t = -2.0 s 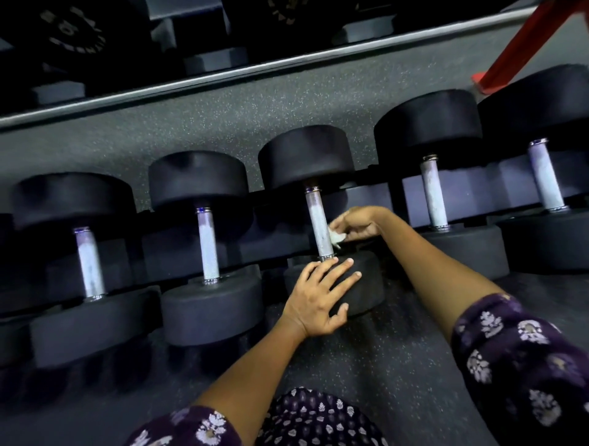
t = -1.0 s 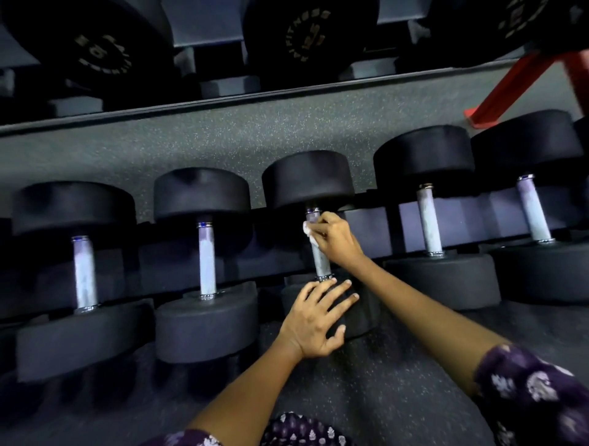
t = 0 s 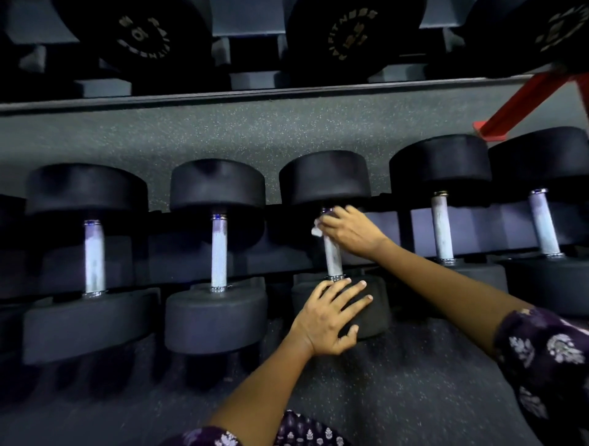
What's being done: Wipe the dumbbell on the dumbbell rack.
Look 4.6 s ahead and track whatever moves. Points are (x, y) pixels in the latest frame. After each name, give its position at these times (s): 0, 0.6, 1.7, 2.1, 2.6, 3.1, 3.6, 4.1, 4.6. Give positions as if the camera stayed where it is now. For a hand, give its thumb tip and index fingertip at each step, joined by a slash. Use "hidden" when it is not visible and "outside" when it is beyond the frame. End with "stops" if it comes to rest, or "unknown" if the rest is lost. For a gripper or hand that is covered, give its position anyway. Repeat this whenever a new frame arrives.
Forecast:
crumpled white wipe: (318, 229) (319, 228) (320, 242) (319, 242) (320, 242) (340, 222) (329, 217) (333, 251) (330, 235)
right hand: (331, 235)/(328, 231) (323, 244)/(319, 236) (328, 245)/(320, 245) (322, 254)/(317, 251) (326, 254)/(327, 248) (336, 219)/(335, 233) (337, 224)/(341, 212) (341, 251)/(330, 256) (339, 241)/(326, 236)

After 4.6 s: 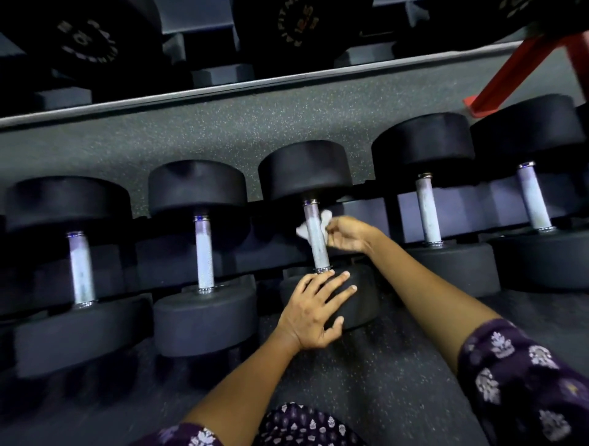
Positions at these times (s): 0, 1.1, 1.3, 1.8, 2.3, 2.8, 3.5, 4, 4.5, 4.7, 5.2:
crumpled white wipe: (314, 227) (324, 256) (333, 252) (415, 241) (451, 234) (459, 198) (426, 230) (427, 220) (438, 216) (430, 228) (426, 216)
left hand: (344, 313)/(353, 281) (345, 306)/(341, 273) (328, 261)/(327, 253) (403, 246)/(410, 239) (429, 229)/(422, 225) (461, 249)/(447, 251) (452, 240)/(435, 242) (470, 242)/(428, 233) (472, 244)/(420, 228) (467, 244)/(438, 243) (466, 245)/(444, 251)
right hand: (324, 233)/(310, 229) (335, 260)/(341, 260) (344, 262)/(343, 260) (423, 256)/(422, 244) (454, 237)/(457, 234) (460, 208)/(466, 196) (442, 229)/(432, 228) (438, 224)/(436, 224) (443, 220)/(437, 213) (435, 220)/(434, 220) (436, 213)/(431, 211)

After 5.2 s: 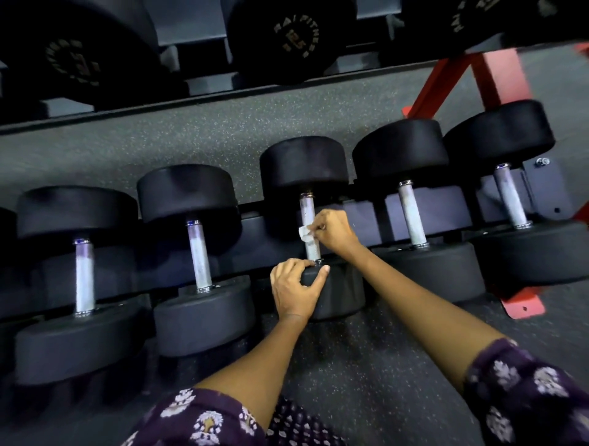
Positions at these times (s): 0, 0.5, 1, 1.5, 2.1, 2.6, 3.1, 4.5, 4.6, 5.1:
crumpled white wipe: (306, 234) (310, 206) (303, 213) (308, 242) (308, 258) (321, 248) (305, 250) (299, 229) (299, 212) (304, 199)
left hand: (324, 265)/(314, 269) (323, 266)/(314, 267) (327, 266)/(313, 258) (326, 299)/(335, 273) stops
right hand: (315, 231)/(313, 228) (314, 209)/(313, 207) (313, 214)/(311, 215) (319, 239)/(316, 236) (321, 254)/(317, 253) (330, 253)/(326, 256) (326, 257)/(318, 261) (305, 229)/(308, 227) (301, 216)/(301, 211) (307, 202)/(309, 204)

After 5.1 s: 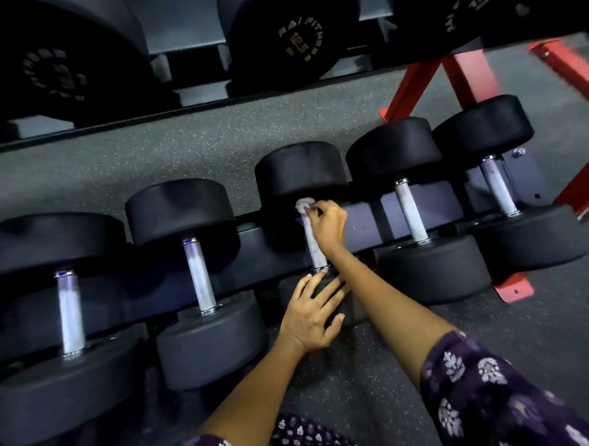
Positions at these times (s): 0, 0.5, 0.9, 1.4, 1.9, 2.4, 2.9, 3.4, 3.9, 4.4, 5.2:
crumpled white wipe: (305, 206) (302, 206) (301, 210) (302, 239) (300, 247) (306, 261) (322, 243) (312, 218) (320, 218) (302, 215) (303, 210)
right hand: (308, 209)/(310, 211) (306, 214)/(304, 213) (308, 214)/(307, 212) (310, 242)/(313, 237) (312, 250)/(310, 247) (323, 265)/(319, 271) (334, 246)/(324, 245) (316, 225)/(317, 221) (330, 230)/(317, 221) (322, 212)/(310, 208) (318, 214)/(308, 208)

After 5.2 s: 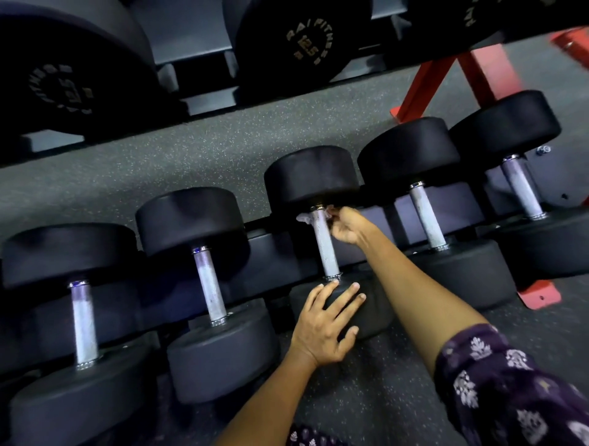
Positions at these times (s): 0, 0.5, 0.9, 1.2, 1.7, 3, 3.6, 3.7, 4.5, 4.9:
crumpled white wipe: (315, 216) (334, 212) (314, 237) (317, 224) (326, 241) (331, 235) (380, 253) (391, 253) (434, 211) (454, 196)
left hand: (358, 319)/(362, 289) (358, 316)/(361, 288) (358, 319)/(361, 289) (357, 321)/(361, 288) (357, 317)/(361, 289) (356, 320)/(361, 289) (363, 281)/(362, 272) (378, 272)/(378, 257) (424, 224)/(429, 212) (477, 253)/(454, 249)
right hand: (330, 219)/(319, 214) (338, 216)/(336, 210) (328, 232)/(319, 235) (327, 228)/(326, 227) (330, 230)/(318, 232) (330, 227)/(339, 236) (394, 258)/(395, 256) (404, 267)/(404, 262) (436, 219)/(440, 219) (462, 197)/(454, 200)

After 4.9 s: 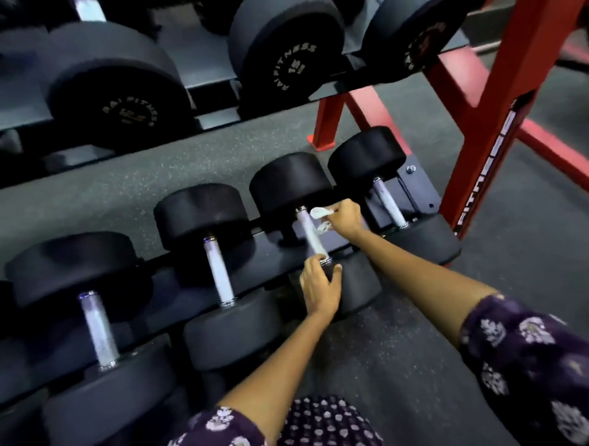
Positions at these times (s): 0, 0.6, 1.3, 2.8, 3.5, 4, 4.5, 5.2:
crumpled white wipe: (322, 217) (308, 235) (307, 227) (322, 242) (316, 239) (309, 221) (315, 225) (317, 259)
left hand: (340, 264)/(328, 262) (333, 254)/(314, 252) (330, 258)/(307, 246) (329, 258)/(309, 243) (328, 258)/(311, 245) (328, 258)/(313, 246) stops
right hand: (328, 218)/(324, 220) (306, 235)/(314, 234) (312, 222)/(313, 223) (325, 228)/(320, 232) (315, 243)/(323, 242) (315, 224)/(315, 227) (320, 226)/(317, 228) (318, 261)/(325, 253)

